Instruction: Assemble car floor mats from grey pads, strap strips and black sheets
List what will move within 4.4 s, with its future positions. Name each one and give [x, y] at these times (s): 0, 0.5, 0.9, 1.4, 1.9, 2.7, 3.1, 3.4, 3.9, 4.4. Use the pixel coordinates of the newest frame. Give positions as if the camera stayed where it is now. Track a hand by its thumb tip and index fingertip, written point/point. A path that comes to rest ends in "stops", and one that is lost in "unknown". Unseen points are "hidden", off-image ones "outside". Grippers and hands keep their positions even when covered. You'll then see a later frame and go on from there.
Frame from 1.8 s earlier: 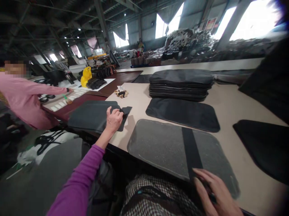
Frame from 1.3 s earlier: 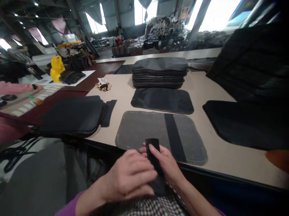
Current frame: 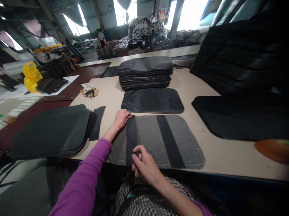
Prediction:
black strap strip: [131, 140] [130, 142] [127, 144] [127, 145] [128, 143] [150, 142] stops
amber glue bottle with green nozzle: [274, 150] [274, 150] [274, 150] [274, 150] [274, 150] [274, 150] [273, 147] [287, 151] outside outside
left hand: [131, 116]/[131, 116] [131, 117]/[133, 118] [131, 122]/[131, 121] [132, 123]/[132, 120] [133, 124]/[132, 120] [128, 120]/[127, 119] [185, 128]/[185, 124] [221, 122]/[220, 116] [222, 120]/[219, 122] [238, 129]/[237, 131]
right hand: [132, 154]/[133, 152] [131, 155]/[132, 156] [129, 160]/[131, 160] [129, 161]/[130, 162] [129, 164]/[126, 165] [237, 179]/[230, 191] [265, 150]/outside [276, 149]/outside outside [259, 133]/[246, 131]

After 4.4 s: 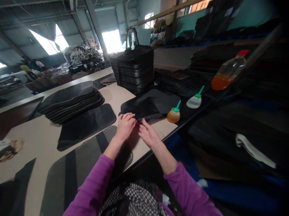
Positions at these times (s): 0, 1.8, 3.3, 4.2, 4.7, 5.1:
black sheet with printed lettering: [148, 107] [71, 164] outside outside outside [60, 163]
left hand: [136, 121]/[137, 122] outside unknown
right hand: [142, 119]/[140, 120] [130, 146]/[127, 146] outside outside outside/[43, 195] [83, 142]/[87, 129]

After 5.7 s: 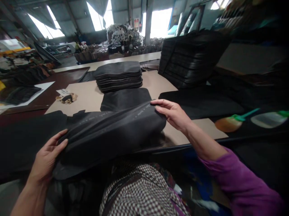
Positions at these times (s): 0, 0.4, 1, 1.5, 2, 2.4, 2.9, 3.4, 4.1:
black sheet with printed lettering: [113, 137] [128, 141] [127, 128] [127, 131] [126, 131] [126, 133] stops
left hand: [71, 140]/[67, 131] [89, 140]/[87, 133] [98, 134]/[97, 132] [97, 135]/[97, 132] [96, 137]/[96, 133] stops
right hand: [156, 109]/[152, 103] [162, 126]/[161, 121] [153, 122]/[154, 120] [155, 126]/[155, 123] [155, 128]/[155, 125] [156, 129]/[156, 126] [158, 128]/[157, 125] stops

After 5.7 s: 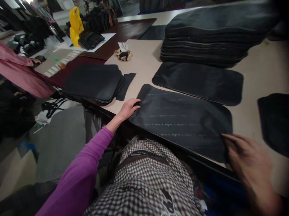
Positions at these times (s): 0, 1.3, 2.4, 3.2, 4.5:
black sheet with printed lettering: [178, 120] [175, 120] [169, 118] [173, 118] [172, 119]
left hand: [140, 106]/[142, 101] [155, 100]/[155, 89] [149, 89]/[146, 83] [153, 92]/[148, 88] [139, 98]/[136, 99]
right hand: [227, 142]/[222, 136] [215, 116]/[222, 106] [234, 114]/[238, 112] [225, 114]/[235, 115] [231, 128]/[237, 133]

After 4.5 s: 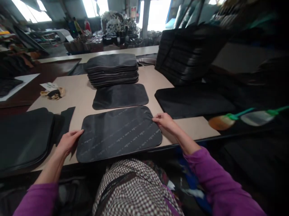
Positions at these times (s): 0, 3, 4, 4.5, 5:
dark grey pad: hidden [74, 128] [124, 137] stops
left hand: [84, 131]/[83, 132] outside/[9, 112] [120, 143]/[121, 131] [124, 110]/[125, 105] [125, 108]/[125, 107]
right hand: [150, 119]/[155, 121] [156, 123]/[151, 121] [194, 129]/[194, 127] [141, 107]/[138, 105] [142, 106]/[139, 105]

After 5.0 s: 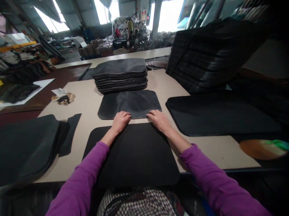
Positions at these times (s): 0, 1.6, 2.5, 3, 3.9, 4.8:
amber glue bottle with green nozzle: [262, 149] [243, 147] [92, 164] [86, 162] [130, 131] [181, 138]
left hand: [131, 119]/[131, 117] [125, 157]/[126, 142] unknown
right hand: [151, 117]/[147, 116] [240, 149]/[243, 138] [90, 174]/[93, 152] [88, 168]/[82, 155] [128, 135]/[130, 124] [173, 141]/[182, 130]

